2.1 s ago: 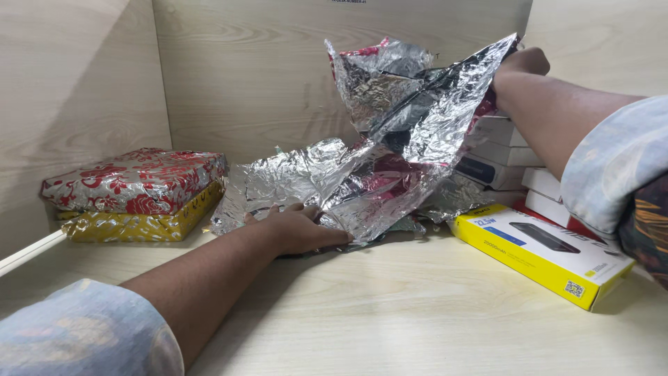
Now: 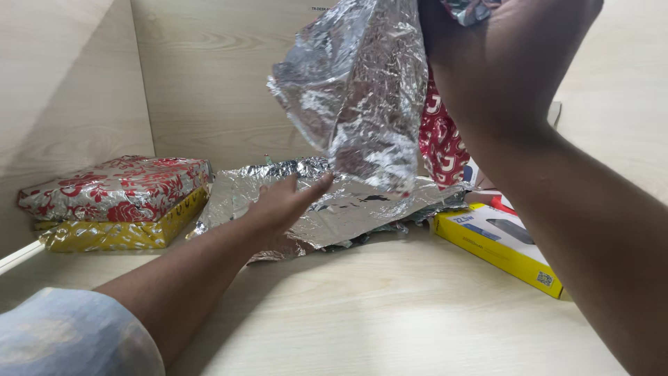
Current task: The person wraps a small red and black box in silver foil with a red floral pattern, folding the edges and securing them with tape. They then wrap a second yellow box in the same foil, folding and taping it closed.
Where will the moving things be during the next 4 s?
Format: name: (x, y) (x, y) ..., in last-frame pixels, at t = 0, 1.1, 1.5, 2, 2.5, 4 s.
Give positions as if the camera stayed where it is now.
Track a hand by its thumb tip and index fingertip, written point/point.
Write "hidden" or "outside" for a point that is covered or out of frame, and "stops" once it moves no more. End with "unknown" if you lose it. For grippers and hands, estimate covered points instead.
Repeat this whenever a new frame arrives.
silver foil wrapping sheet with red heart pattern: (371, 104) (306, 272) (307, 254) (308, 238) (312, 236) (321, 266)
left hand: (329, 183)/(308, 181) (198, 176)/(190, 185) (205, 166)/(185, 168) (190, 148)/(181, 143) (212, 97)/(211, 102) (217, 190)/(231, 173)
right hand: (442, 5)/outside (398, 250)/(384, 222) (408, 217)/(419, 174) (413, 175)/(402, 181) (406, 179)/(394, 186) (428, 198)/(420, 214)

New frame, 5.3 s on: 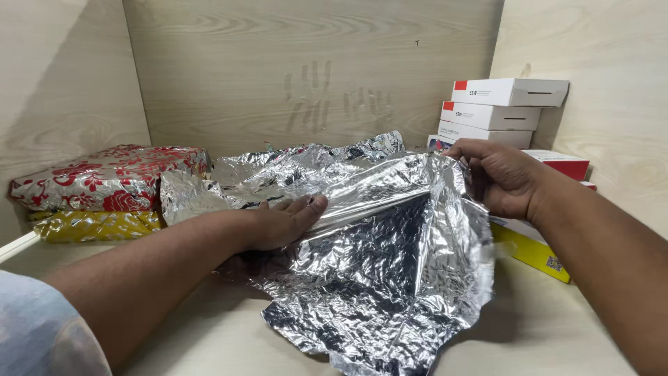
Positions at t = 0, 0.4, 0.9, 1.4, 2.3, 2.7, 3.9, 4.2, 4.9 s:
silver foil wrapping sheet with red heart pattern: (350, 249) (363, 243) (367, 244) (367, 249) (361, 253) (355, 253) (296, 212) (318, 220) (304, 206)
left hand: (323, 207)/(314, 196) (324, 211)/(315, 197) (320, 193)/(304, 185) (317, 195)/(303, 190) (319, 204)/(298, 188) (238, 182)/(182, 150) (258, 80)/(252, 66) (325, 178)/(301, 159) (329, 221)/(306, 201)
right hand: (446, 154)/(445, 161) (466, 146)/(459, 154) (520, 131)/(476, 138) (543, 138)/(547, 110) (515, 133)/(517, 134) (418, 181)/(437, 184) (394, 192)/(392, 191) (407, 195)/(402, 187) (486, 218)/(462, 207)

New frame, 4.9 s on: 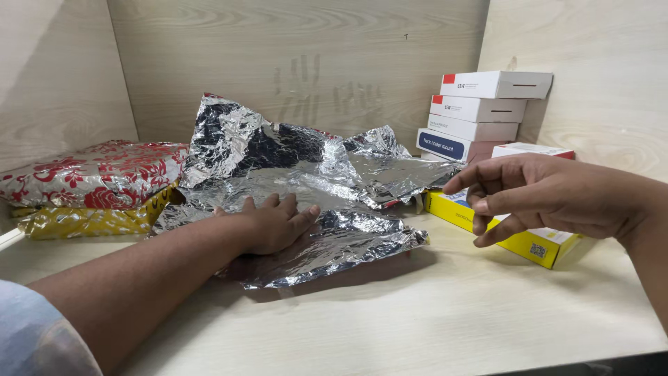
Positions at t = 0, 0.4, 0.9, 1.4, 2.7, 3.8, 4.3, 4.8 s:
silver foil wrapping sheet with red heart pattern: (292, 198) (298, 208) (293, 199) (282, 189) (278, 205) (295, 206) (279, 213) (269, 220)
yellow and white power bank box: (506, 232) (506, 232) (503, 223) (465, 176) (298, 211) hidden (284, 199) (284, 199)
left hand: (317, 212)/(295, 193) (328, 210)/(303, 183) (331, 308)/(360, 248) (295, 254)/(320, 219) (267, 233)/(248, 223) (263, 217)/(247, 219) (259, 221)/(248, 227) (251, 218)/(244, 218)
right hand: (471, 204)/(449, 194) (498, 221)/(504, 191) (520, 259)/(512, 209) (483, 209)/(507, 162) (317, 249)/(293, 210) (353, 193)/(357, 200) (330, 195)/(325, 184) (267, 206)/(269, 200)

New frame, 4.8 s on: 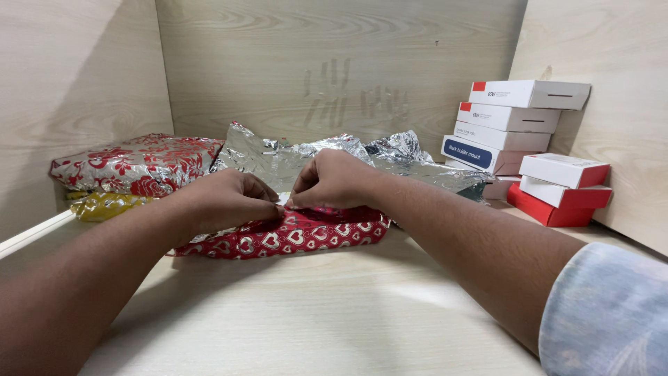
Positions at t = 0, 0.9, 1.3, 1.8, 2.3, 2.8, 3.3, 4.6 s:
silver foil wrapping sheet with red heart pattern: (297, 216) (298, 212) (297, 210) (295, 212) (294, 210) (306, 206) (321, 201) (332, 211)
yellow and white power bank box: (284, 198) (279, 197) (278, 194) (277, 197) (283, 195) (290, 195) hidden (305, 198)
left hand: (282, 213)/(274, 213) (274, 219)/(266, 218) (260, 214)/(259, 214) (261, 215)/(255, 212) (263, 212)/(262, 206) (260, 206)/(264, 188) (274, 236)/(285, 197) (273, 258)/(285, 225)
right hand: (297, 203)/(299, 197) (294, 203)/(298, 195) (294, 201)/(300, 199) (294, 201)/(309, 177) (291, 188)/(299, 173) (329, 237)/(310, 177) (333, 174)/(324, 159) (317, 190)/(326, 190)

